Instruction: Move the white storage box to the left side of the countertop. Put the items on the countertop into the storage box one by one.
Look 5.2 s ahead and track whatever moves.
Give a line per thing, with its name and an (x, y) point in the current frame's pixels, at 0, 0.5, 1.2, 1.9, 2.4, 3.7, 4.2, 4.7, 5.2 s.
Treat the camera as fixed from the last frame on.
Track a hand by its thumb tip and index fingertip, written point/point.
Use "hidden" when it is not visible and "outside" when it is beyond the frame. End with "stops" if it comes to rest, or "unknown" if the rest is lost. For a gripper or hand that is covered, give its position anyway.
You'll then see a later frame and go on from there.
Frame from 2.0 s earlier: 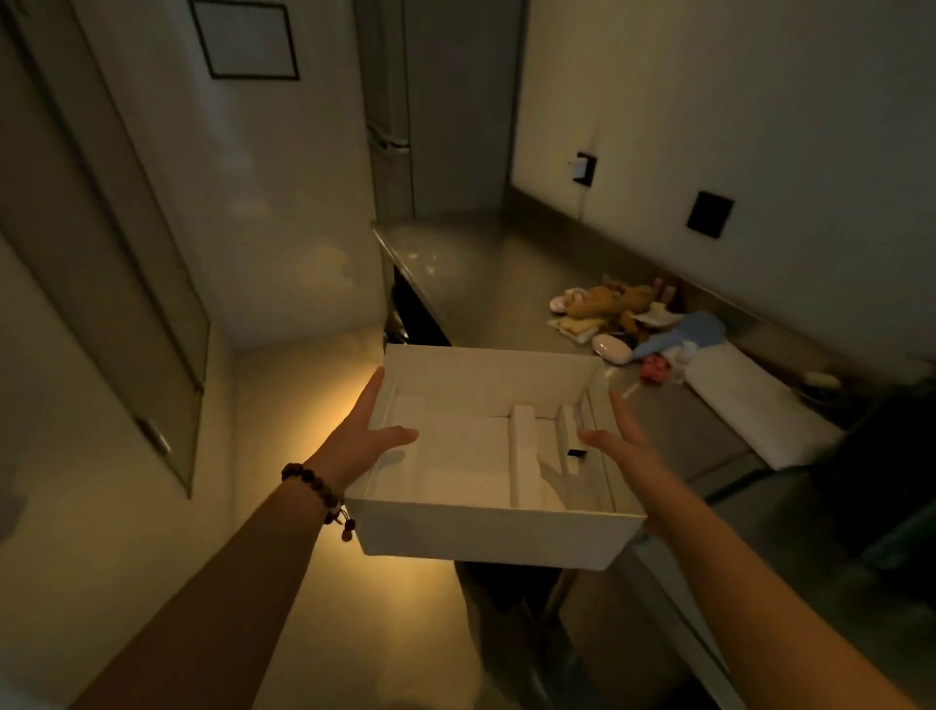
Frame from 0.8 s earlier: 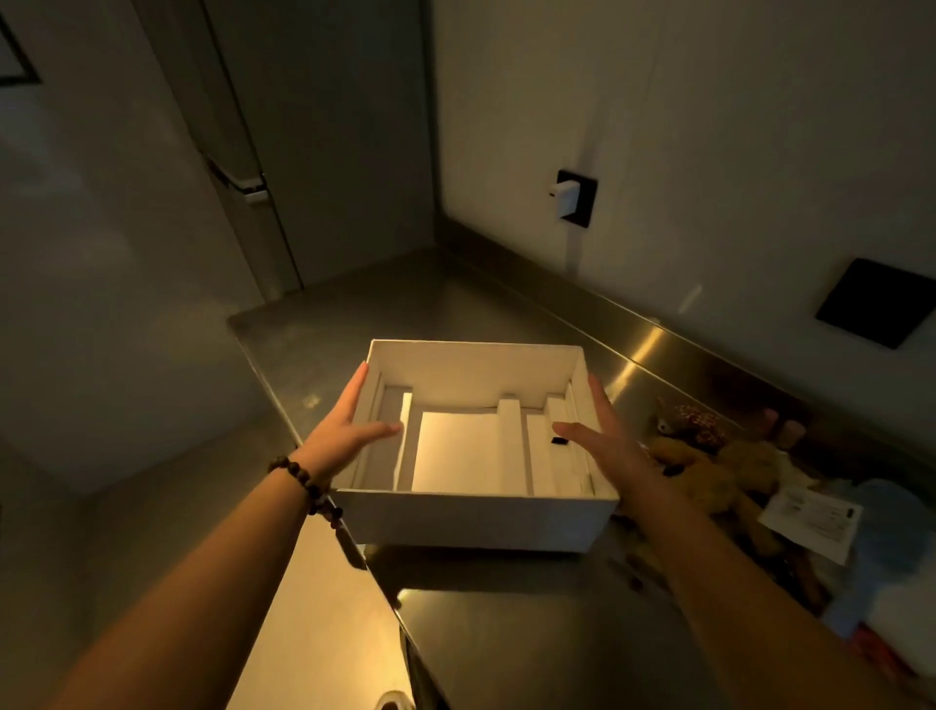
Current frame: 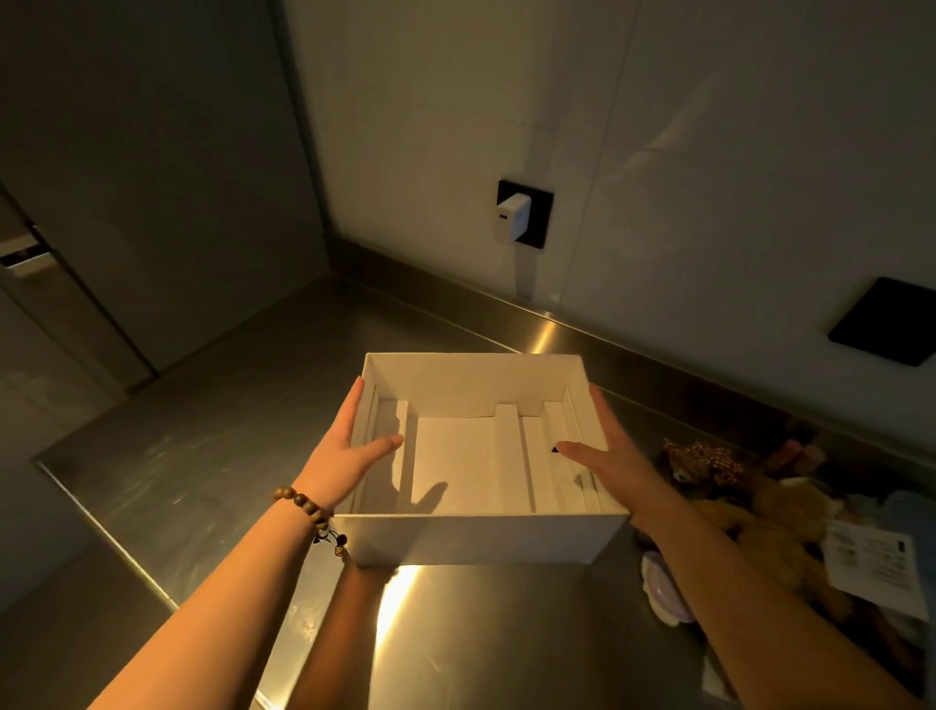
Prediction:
brown teddy bear: (772, 539) (772, 539) (772, 539) (795, 533) (821, 492) (338, 361) (340, 346) (343, 353) (406, 327)
light blue hairbrush: (923, 559) (923, 559) (923, 559) (931, 559) outside (457, 423) (456, 421) (453, 434) (420, 448)
left hand: (401, 430)/(362, 372) (432, 436)/(385, 369) (851, 570)/(801, 472) (791, 567)/(787, 513) (828, 515)/(804, 467) (346, 377)/(327, 331) (350, 358)/(334, 319) (349, 365)/(334, 326) (413, 354)/(397, 302)
right hand: (558, 442)/(581, 386) (572, 450)/(584, 405) (923, 579)/(928, 543) (897, 620)/outside outside (507, 415)/(509, 406) (509, 403)/(514, 397) (492, 433)/(478, 431) (431, 294)/(409, 316)

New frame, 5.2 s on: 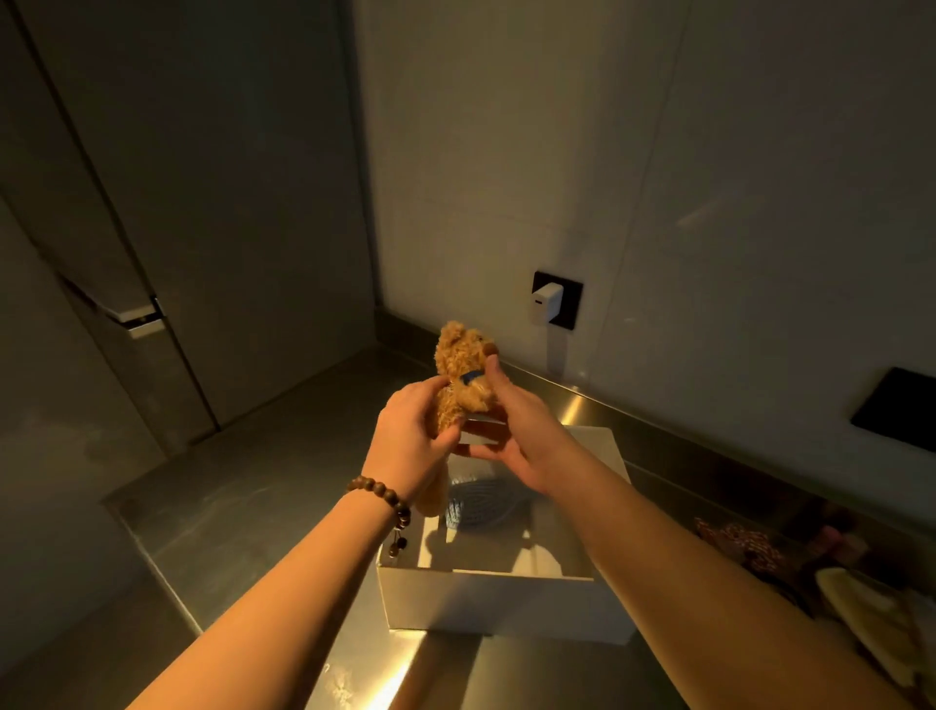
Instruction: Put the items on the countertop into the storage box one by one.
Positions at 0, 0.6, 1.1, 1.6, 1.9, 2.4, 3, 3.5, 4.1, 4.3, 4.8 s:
brown teddy bear: (458, 392) (491, 446) (506, 464) (509, 524) (499, 536) (516, 538) stops
left hand: (461, 417)/(449, 371) (478, 415)/(471, 334) (495, 443)/(472, 413) (456, 458)/(436, 410) (442, 470)/(422, 423) (476, 465)/(459, 415) (791, 591)/(765, 522) outside/(858, 684) outside outside outside
right hand: (482, 365)/(459, 383) (507, 427)/(486, 408) (502, 484)/(502, 438) (516, 524)/(512, 502) (506, 540)/(497, 514) (557, 495)/(554, 467) (935, 628)/(920, 607) outside outside outside outside

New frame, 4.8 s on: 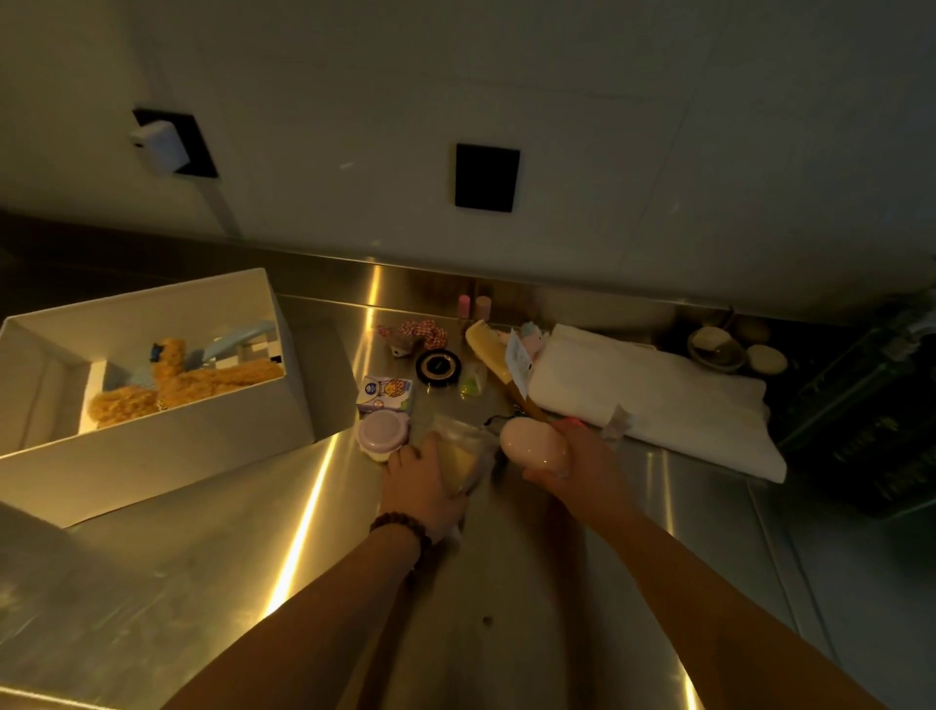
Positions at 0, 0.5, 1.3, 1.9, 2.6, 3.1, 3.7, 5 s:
pink oval case: (532, 444) (461, 334) (93, 334) (94, 364) (99, 363) stops
yellow cake in clear wrapper: (459, 458) (335, 354) outside outside outside (111, 413) stops
left hand: (471, 487)/(437, 432) (356, 392)/(310, 328) outside outside outside (94, 383)/(111, 372) (88, 376)/(101, 356) (424, 439)/(380, 370)
right hand: (519, 473)/(547, 419) (451, 360)/(476, 312) (109, 366)/(128, 310) (113, 381)/(113, 339) (50, 287)/(35, 267) (112, 394)/(119, 385) (110, 392)/(115, 379) (446, 390)/(441, 365)

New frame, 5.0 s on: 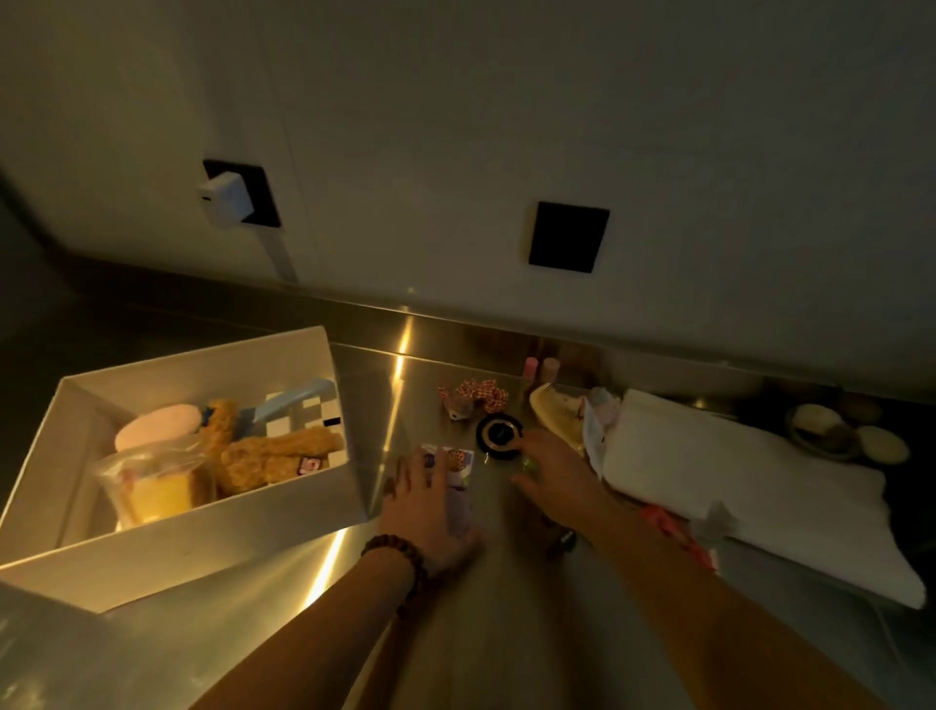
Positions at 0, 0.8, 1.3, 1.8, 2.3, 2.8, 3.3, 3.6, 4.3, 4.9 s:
round black jar with gold ring: (499, 435) (506, 425) (517, 427) (515, 386) (331, 356) (275, 410) (280, 415) (285, 420) (293, 423) (293, 423)
round lilac case: (458, 508) (442, 488) (459, 465) (455, 416) (213, 393) (136, 380) (180, 387) (195, 391) (196, 382) (164, 384)
small printed tissue pack: (452, 463) (460, 460) (473, 463) (471, 411) (227, 385) (145, 373) (191, 383) (208, 388) (246, 380) (278, 385)
left hand: (491, 529)/(441, 442) (466, 502)/(432, 453) (479, 481)/(456, 441) (474, 437)/(451, 388) (235, 415)/(193, 360) (135, 405)/(121, 351) (180, 412)/(175, 356) (194, 416)/(194, 359) (203, 409)/(202, 352) (178, 415)/(174, 343)
right hand: (514, 469)/(507, 438) (492, 444)/(508, 407) (503, 447)/(516, 408) (497, 412)/(512, 367) (312, 390)/(322, 330) (255, 436)/(272, 387) (265, 441)/(275, 388) (268, 446)/(282, 389) (230, 402)/(231, 360) (264, 389)/(272, 385)

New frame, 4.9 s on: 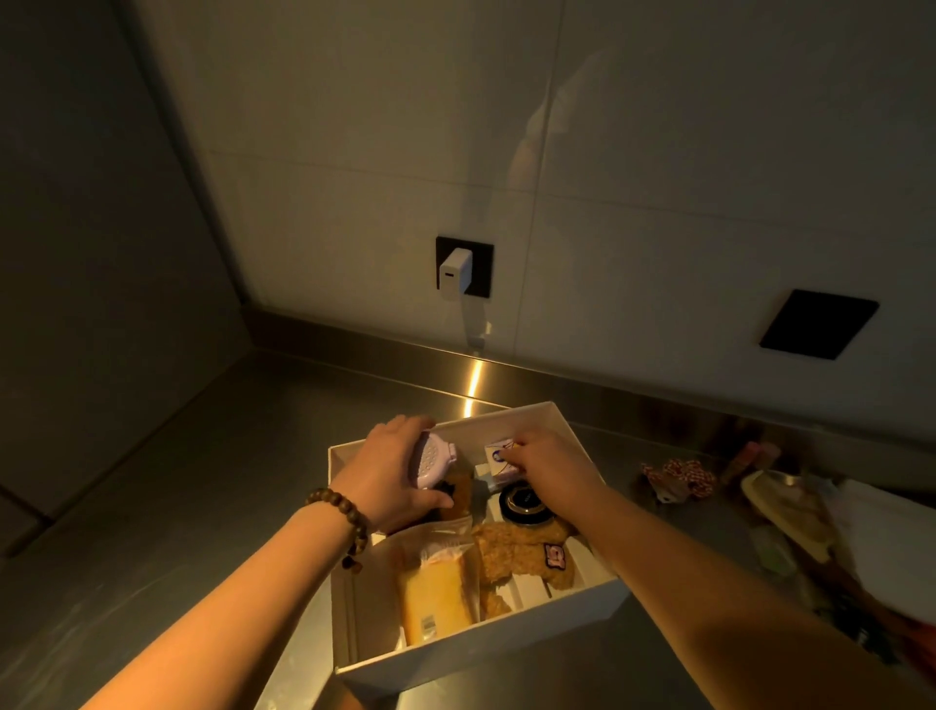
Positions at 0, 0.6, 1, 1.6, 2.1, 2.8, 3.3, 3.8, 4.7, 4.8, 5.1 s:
round lilac case: (430, 460) (542, 526) (567, 563) (559, 550) stops
small printed tissue pack: (503, 458) (528, 452) stops
pinkish-red packet: outside outside outside outside outside outside outside (891, 693) (915, 683) (912, 667) (851, 578)
green keychain with strap: (859, 642) (859, 642) (859, 642) (859, 642) (859, 642) (859, 642) (875, 650) (846, 678) (851, 674) (856, 650) (839, 599)
left hand: (455, 495)/(438, 418) (538, 552)/(567, 488) (560, 577)/(592, 529) (577, 521)/(580, 488) (736, 538)/(712, 481) (928, 693)/(858, 607) (849, 645)/(833, 632) (825, 674)/(782, 623) (817, 648)/(814, 635) (823, 632)/(823, 619) (789, 563)/(774, 541)
right hand: (501, 465)/(501, 459) (590, 446)/(592, 406) (666, 481)/(665, 447) (657, 501)/(663, 461) (747, 553)/(756, 515) outside outside outside/(927, 679) outside (932, 689)/(929, 668) (869, 606)/(864, 572)

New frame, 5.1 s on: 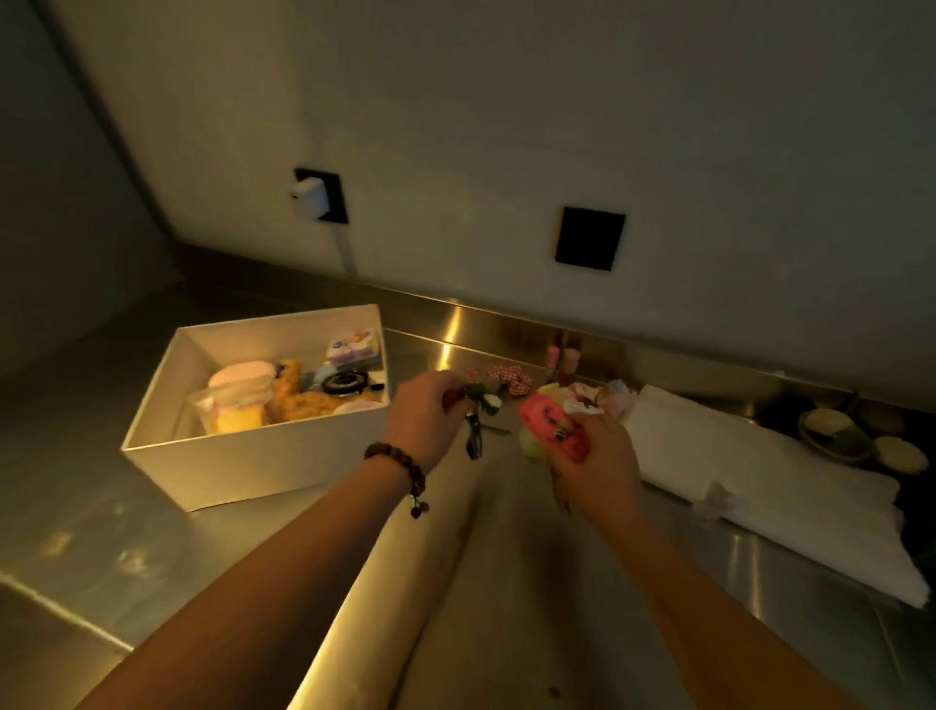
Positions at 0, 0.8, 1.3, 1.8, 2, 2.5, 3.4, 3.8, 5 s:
pinkish-red packet: (554, 426) (309, 339) (297, 354) (310, 363) stops
green keychain with strap: (478, 410) (128, 304) (155, 296) (173, 293) (180, 313) (174, 387) (175, 382) (176, 380) hidden
small clear bottle: (714, 504) (714, 504) (714, 504) (714, 504) (714, 504) (714, 504) (714, 504) (714, 504) (659, 448)
left hand: (470, 396)/(468, 383) (143, 286)/(139, 273) (174, 284)/(172, 274) (195, 288)/(196, 278) (179, 307)/(180, 284) (117, 340)/(115, 324) (216, 324)/(212, 298) (391, 356)/(386, 322) (560, 443)/(526, 388)
right hand: (541, 436)/(557, 418) (293, 346)/(315, 345) (279, 337)/(311, 335) (198, 297)/(198, 292) (207, 299)/(209, 296) (186, 358)/(188, 363) (262, 301)/(259, 308) (434, 363)/(453, 350) (638, 449)/(659, 431)

